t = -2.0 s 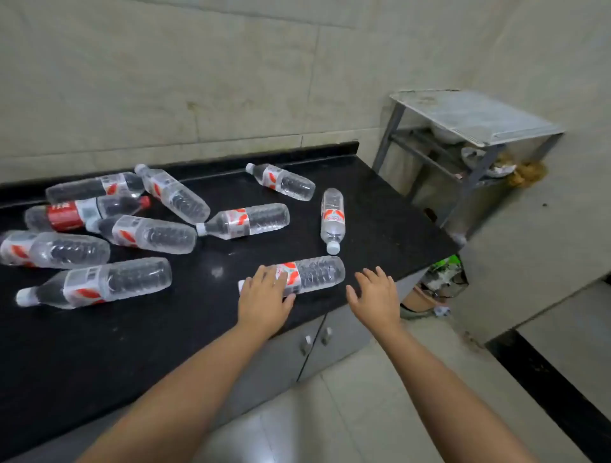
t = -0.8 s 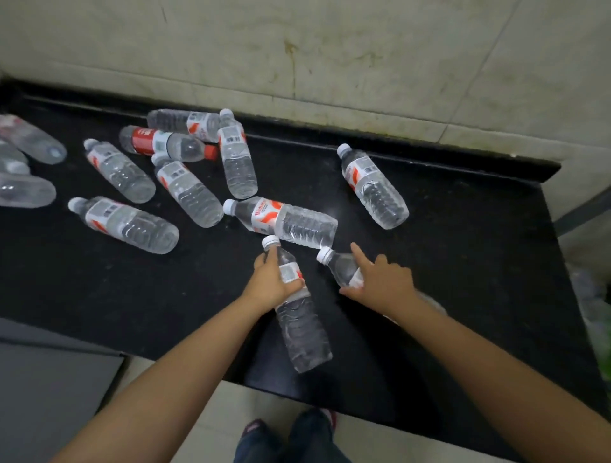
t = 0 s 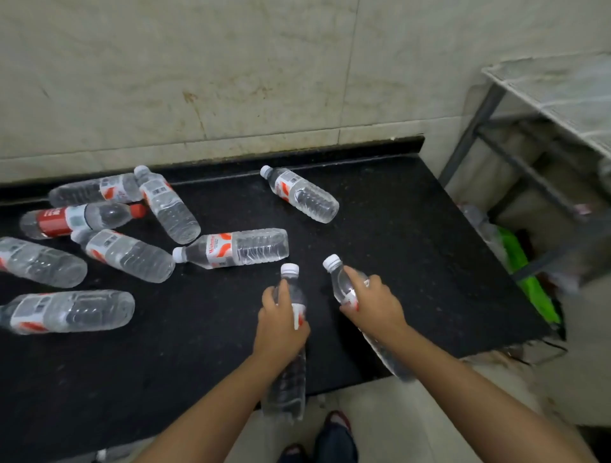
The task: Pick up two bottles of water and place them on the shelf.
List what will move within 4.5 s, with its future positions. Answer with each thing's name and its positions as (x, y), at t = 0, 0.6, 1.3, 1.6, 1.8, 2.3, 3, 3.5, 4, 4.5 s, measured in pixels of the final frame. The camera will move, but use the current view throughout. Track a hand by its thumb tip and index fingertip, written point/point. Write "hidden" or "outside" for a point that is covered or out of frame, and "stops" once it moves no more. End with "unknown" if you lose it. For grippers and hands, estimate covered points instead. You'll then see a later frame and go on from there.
clear water bottle with white cap: (287, 344) (526, 187) outside outside outside outside outside outside outside outside
clear water bottle with white cap: (368, 318) outside outside outside outside outside outside outside outside outside
left hand: (306, 319)/(284, 276) (547, 177)/(548, 108) outside outside outside outside outside outside outside outside
right hand: (342, 300)/(345, 260) outside outside outside outside outside outside outside outside outside

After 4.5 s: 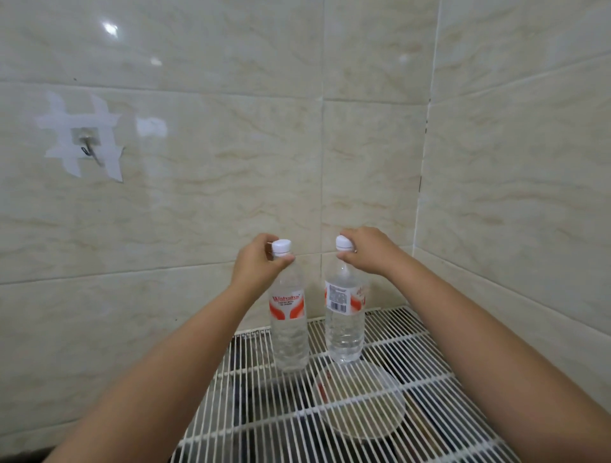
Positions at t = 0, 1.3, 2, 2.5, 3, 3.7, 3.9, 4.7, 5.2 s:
clear water bottle with white cap: (288, 307) (293, 305) (288, 293) (287, 283) (290, 280) (265, 258) stops
clear water bottle with white cap: (345, 300) (343, 299) (333, 291) (317, 286) stops
left hand: (290, 255)/(276, 241) (292, 256)/(284, 232) (288, 242)/(276, 237) (291, 241)/(278, 233) (292, 241)/(274, 227) (101, 328)/(99, 305) outside unknown
right hand: (337, 251)/(343, 248) (337, 254)/(343, 252) (317, 238)/(333, 237) (303, 239)/(315, 239) (305, 244)/(314, 231) (181, 295)/(190, 278) outside/(11, 362) outside outside

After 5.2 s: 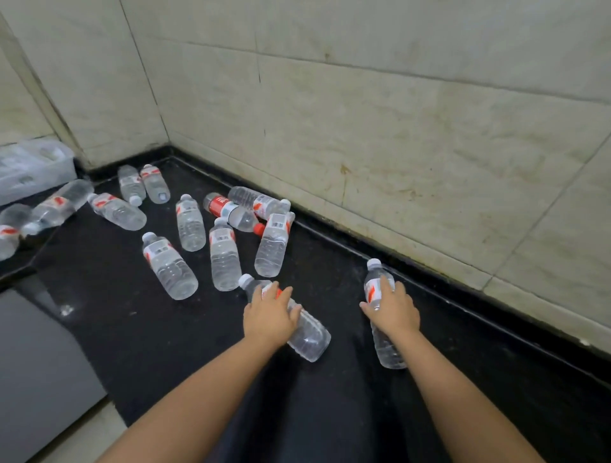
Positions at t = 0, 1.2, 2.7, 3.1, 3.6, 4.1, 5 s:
clear water bottle with white cap: (286, 318) outside hidden hidden hidden hidden hidden
clear water bottle with white cap: (384, 313) outside hidden hidden hidden hidden hidden
left hand: (297, 301)/(290, 281) outside/(301, 452) unknown
right hand: (360, 302)/(382, 275) outside/(365, 456) unknown

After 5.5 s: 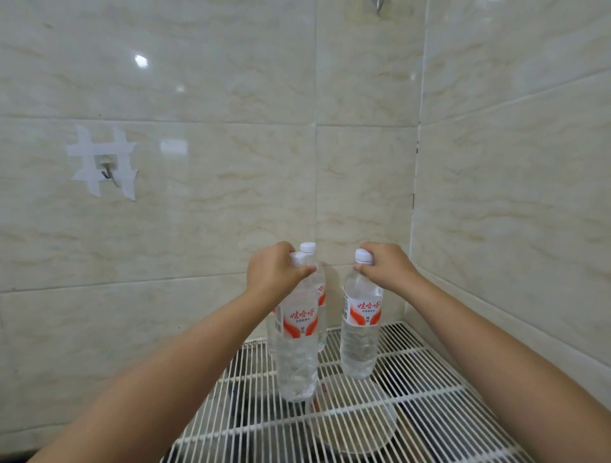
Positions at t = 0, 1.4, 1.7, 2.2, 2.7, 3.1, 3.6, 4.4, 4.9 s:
clear water bottle with white cap: (297, 327) (341, 300) (342, 298) (346, 277) stops
clear water bottle with white cap: (361, 314) (369, 292) (369, 291) (368, 284) stops
left hand: (316, 260)/(293, 253) (352, 251)/(336, 248) (333, 252)/(337, 236) (170, 308)/(182, 286) unknown
right hand: (353, 264)/(360, 262) (360, 250)/(358, 243) (367, 264)/(367, 232) (221, 282)/(235, 265) unknown

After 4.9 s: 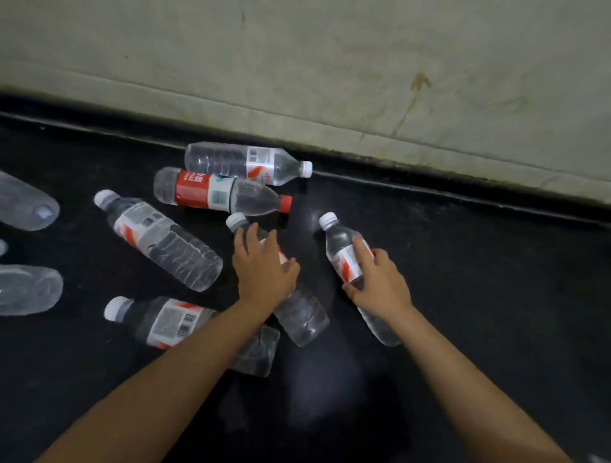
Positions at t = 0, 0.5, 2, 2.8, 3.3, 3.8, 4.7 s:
clear water bottle with white cap: (279, 281) (324, 347) outside outside outside outside outside
clear water bottle with white cap: (360, 279) (417, 374) hidden outside outside outside outside
left hand: (295, 255)/(272, 228) (361, 332)/(342, 277) unknown
right hand: (343, 284)/(355, 235) (387, 353)/(407, 303) unknown

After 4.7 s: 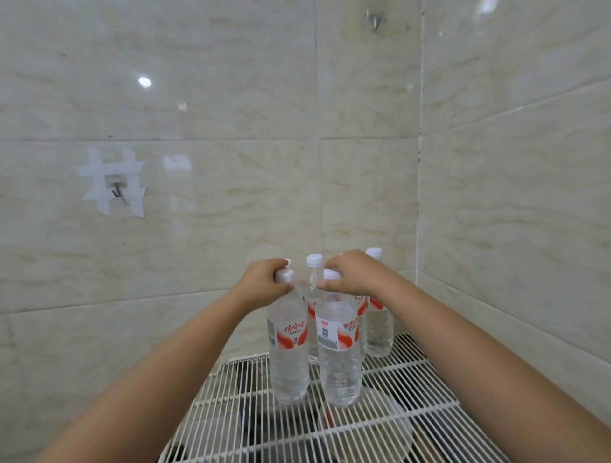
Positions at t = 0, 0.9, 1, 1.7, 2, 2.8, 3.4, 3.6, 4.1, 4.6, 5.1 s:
clear water bottle with white cap: (288, 337) (291, 337) (292, 334) (295, 332) (299, 333) (270, 364) hidden hidden hidden hidden hidden
clear water bottle with white cap: (338, 337) (336, 337) (329, 333) (328, 327) (332, 327) (310, 361) hidden hidden hidden hidden hidden
left hand: (294, 282)/(285, 260) (298, 278)/(290, 259) (301, 277)/(292, 259) (299, 279)/(289, 261) (292, 285)/(287, 257) outside/(22, 435) unknown
right hand: (315, 281)/(331, 280) (322, 281)/(328, 273) (318, 278)/(322, 268) (312, 273)/(311, 263) (314, 274)/(314, 264) (123, 445)/(145, 446) unknown

